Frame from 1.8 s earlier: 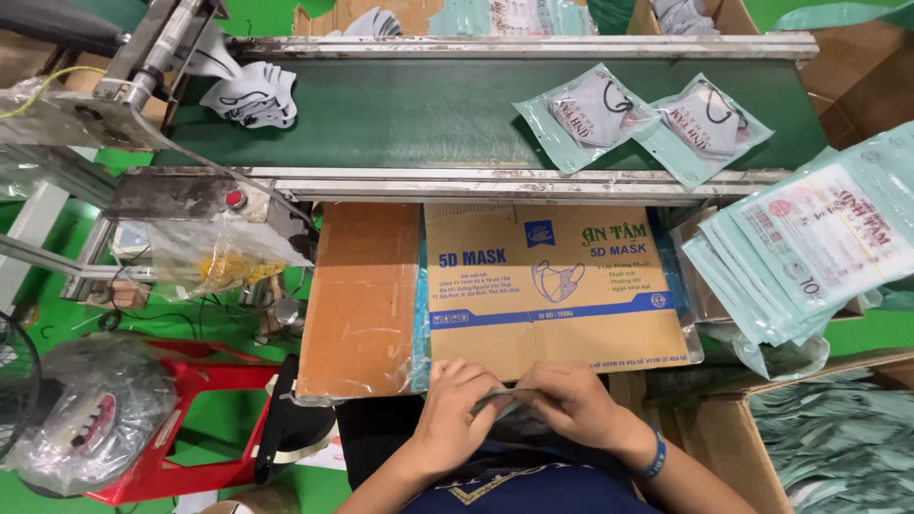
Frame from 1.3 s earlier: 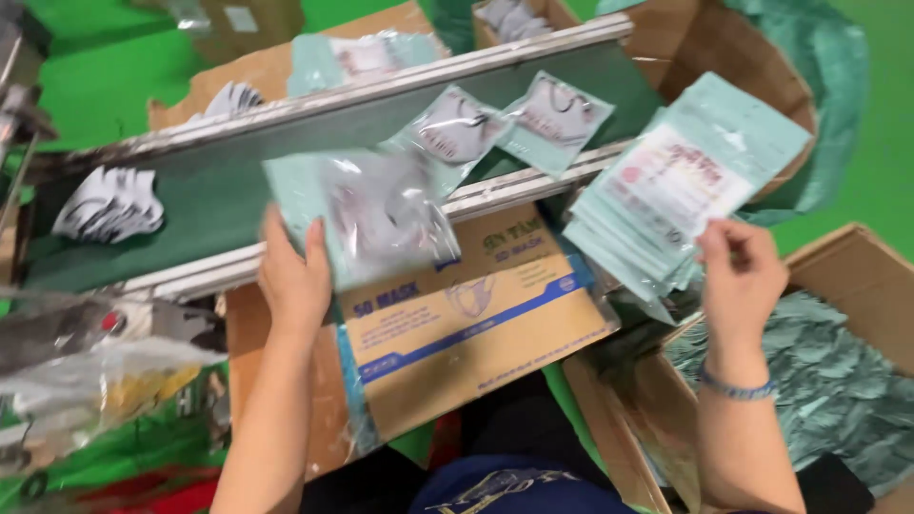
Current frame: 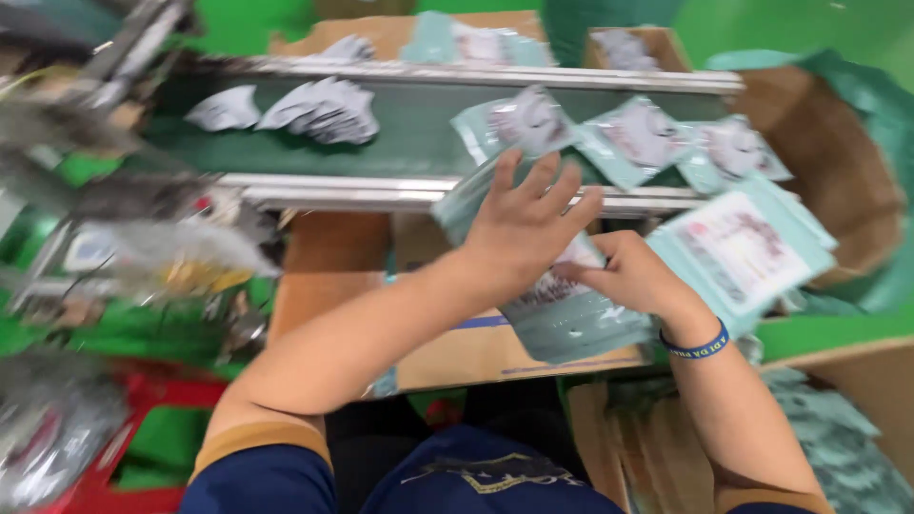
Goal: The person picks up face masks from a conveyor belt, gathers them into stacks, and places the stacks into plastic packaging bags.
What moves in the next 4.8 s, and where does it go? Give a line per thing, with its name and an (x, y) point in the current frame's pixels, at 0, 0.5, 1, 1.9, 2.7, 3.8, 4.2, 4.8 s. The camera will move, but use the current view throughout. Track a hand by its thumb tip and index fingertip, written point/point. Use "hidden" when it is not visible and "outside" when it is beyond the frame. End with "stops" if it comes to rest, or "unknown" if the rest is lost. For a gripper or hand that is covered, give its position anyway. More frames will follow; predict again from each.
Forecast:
stack of empty teal bags: (550, 271) (406, 322) (384, 345) (371, 361) (375, 378) (548, 270) (510, 270) (510, 270)
stack of grey masks: (321, 111) (321, 111) (321, 111) (321, 111) (321, 111) (328, 106) (374, 75) (397, 323)
left hand: (563, 226)/(591, 190) (403, 322)/(397, 316) (373, 350)/(368, 335) (375, 374)/(369, 365) (191, 264)/(186, 267) (327, 149)/(347, 98) (377, 99)/(364, 68) (392, 365)/(376, 286)
right hand: (563, 287)/(586, 281) (417, 320)/(431, 307) (396, 332)/(401, 319) (377, 365)/(402, 344) (429, 364)/(419, 332) (597, 303)/(598, 295) (495, 260)/(494, 244) (410, 344)/(407, 301)

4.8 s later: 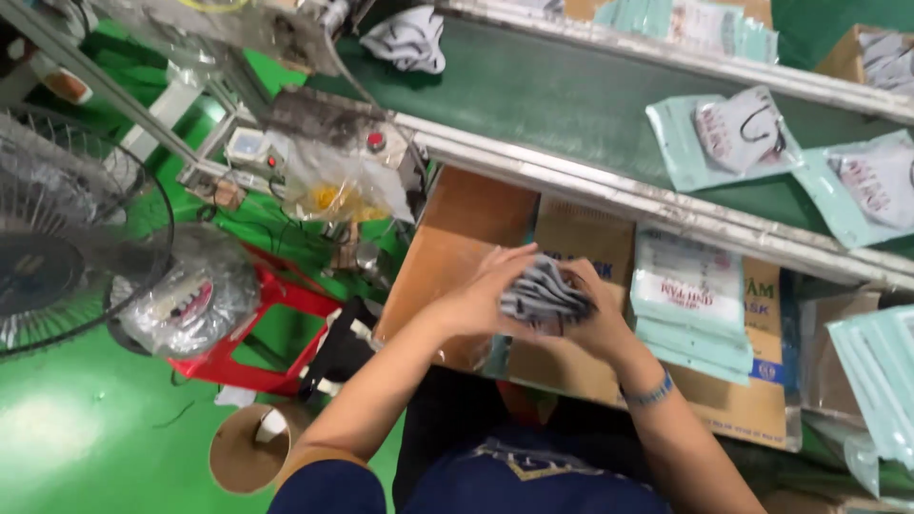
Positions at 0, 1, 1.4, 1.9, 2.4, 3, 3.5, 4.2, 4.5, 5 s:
stack of grey masks: (544, 293) (559, 314) (526, 310) (651, 383) (658, 312) (651, 308) (628, 491) (618, 480) (625, 437) outside
teal plastic mask bag: hidden hidden (679, 264) (669, 272) (687, 281) (696, 306) (610, 466) (615, 464) (625, 427) outside
left hand: (526, 330)/(534, 251) (531, 347)/(536, 293) (492, 324)/(511, 299) (621, 380)/(626, 356) (623, 310)/(645, 287) (610, 309)/(615, 291) (617, 467)/(627, 440) (581, 431)/(574, 422) (568, 388)/(545, 387) (533, 115)/(533, 53)
right hand: (544, 315)/(554, 274) (557, 330)/(549, 309) (688, 315)/(682, 294) (668, 316)/(671, 311) (695, 288)/(677, 278) (613, 337)/(634, 290) (599, 444)/(595, 400) (634, 432)/(632, 424) (654, 387)/(642, 372) (824, 222)/(863, 201)

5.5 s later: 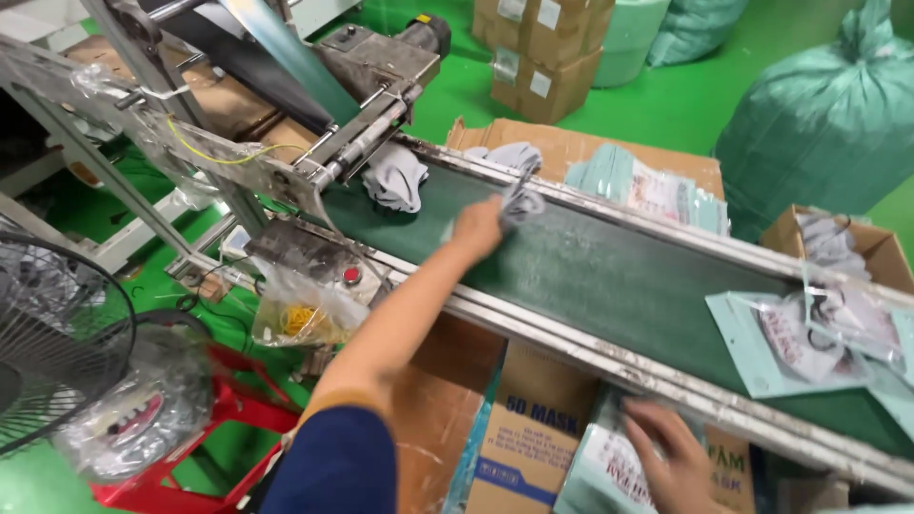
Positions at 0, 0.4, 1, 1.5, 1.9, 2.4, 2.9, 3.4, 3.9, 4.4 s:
stack of grey masks: (517, 204) (491, 426) (421, 501) outside (455, 510) outside outside (549, 510) outside outside
teal plastic mask bag: hidden hidden hidden hidden hidden (629, 467) (651, 477) (653, 498) (623, 513) outside
left hand: (502, 221)/(498, 211) (456, 428)/(427, 334) (432, 494)/(435, 449) (452, 507)/(454, 452) outside/(459, 463) outside/(508, 493) outside (536, 476)/(551, 453) outside/(562, 508) outside
right hand: (629, 431)/(635, 407) (529, 457)/(534, 428) outside/(480, 448) outside/(463, 464) outside/(478, 474) outside (631, 475)/(619, 459) (598, 493)/(600, 456) outside/(547, 497) outside

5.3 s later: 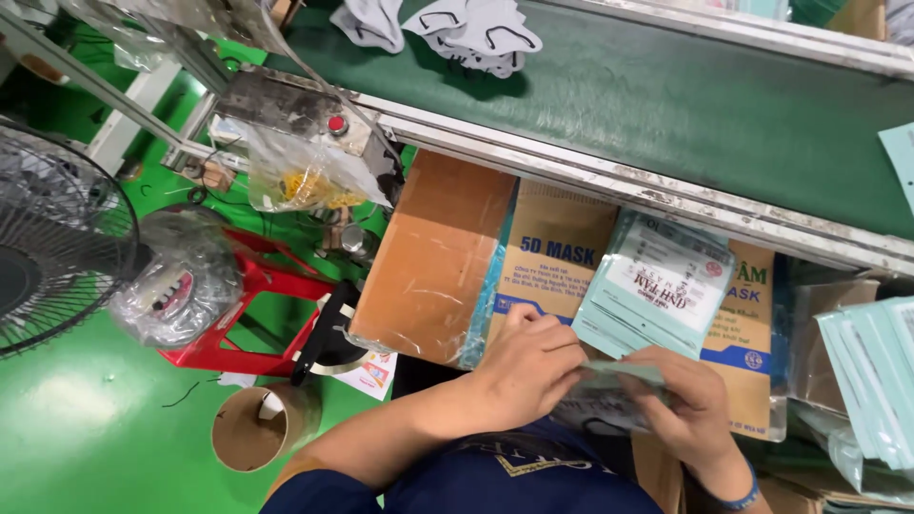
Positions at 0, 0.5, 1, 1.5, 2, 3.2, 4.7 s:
stack of grey masks: (603, 407) (718, 75) stops
teal plastic mask bag: (607, 395) (705, 79) stops
stack of grey masks: (476, 31) (476, 31) (490, 39) (544, 213) (488, 271) (484, 278) (615, 371)
left hand: (583, 377)/(578, 370) (595, 81)/(605, 17) (493, 51)/(515, 26) (508, 245)/(485, 155) (476, 308)/(471, 242) (474, 321)/(465, 235) (595, 363)/(618, 338)
right hand: (634, 387)/(627, 375) (810, 344)/(812, 327) unknown

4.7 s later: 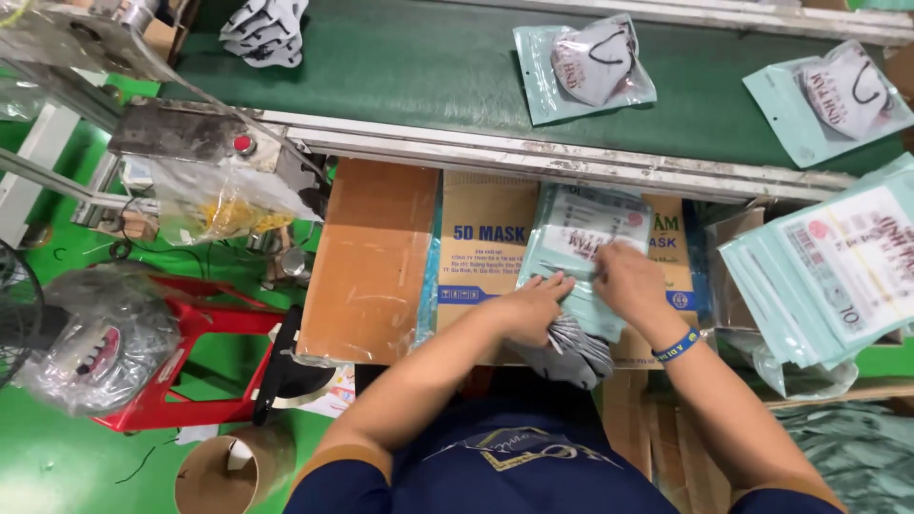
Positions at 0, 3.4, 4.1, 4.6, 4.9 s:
stack of grey masks: (571, 351) (591, 90) stops
teal plastic mask bag: (590, 240) (578, 92) stops
stack of grey masks: (266, 31) (381, 36) (421, 289) (424, 326) (422, 323)
left hand: (547, 347)/(565, 319) (402, 53)/(402, 38) (433, 329)/(425, 234) (421, 323)/(420, 286) (435, 335)/(419, 289)

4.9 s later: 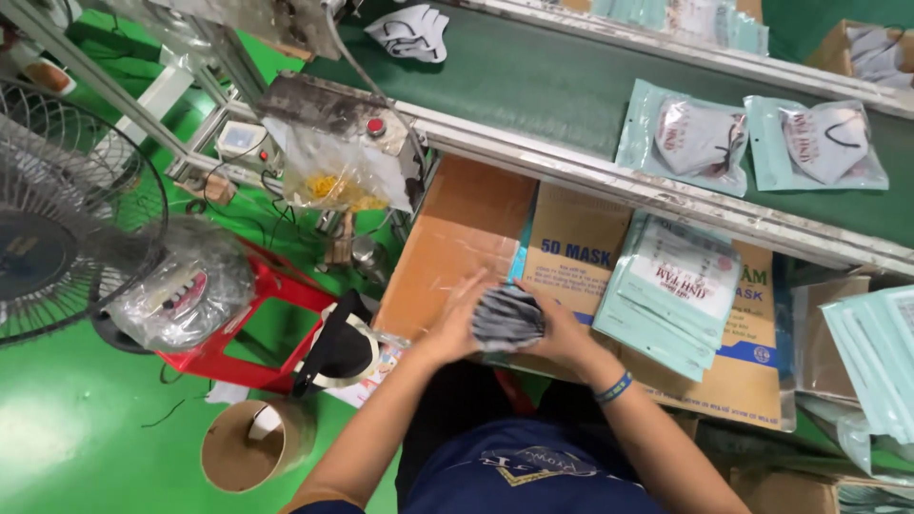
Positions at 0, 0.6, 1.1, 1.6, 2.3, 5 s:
stack of grey masks: (507, 317) (559, 299) (595, 336) (636, 374) (661, 299) (764, 147)
teal plastic mask bag: hidden hidden (676, 267) (695, 282) (678, 303) (758, 159)
stack of grey masks: (410, 33) (410, 33) (410, 33) (410, 33) (410, 33) (544, 36)
left hand: (502, 335)/(497, 288) (533, 353)/(531, 284) (579, 339)/(599, 279) (630, 364)/(634, 337) (613, 319)/(627, 305) (529, 57)/(525, 46)
right hand: (513, 349)/(517, 282) (557, 337)/(548, 312) (668, 311)/(675, 306) (682, 282)/(674, 267) (611, 338)/(622, 293) (664, 303)/(671, 293)

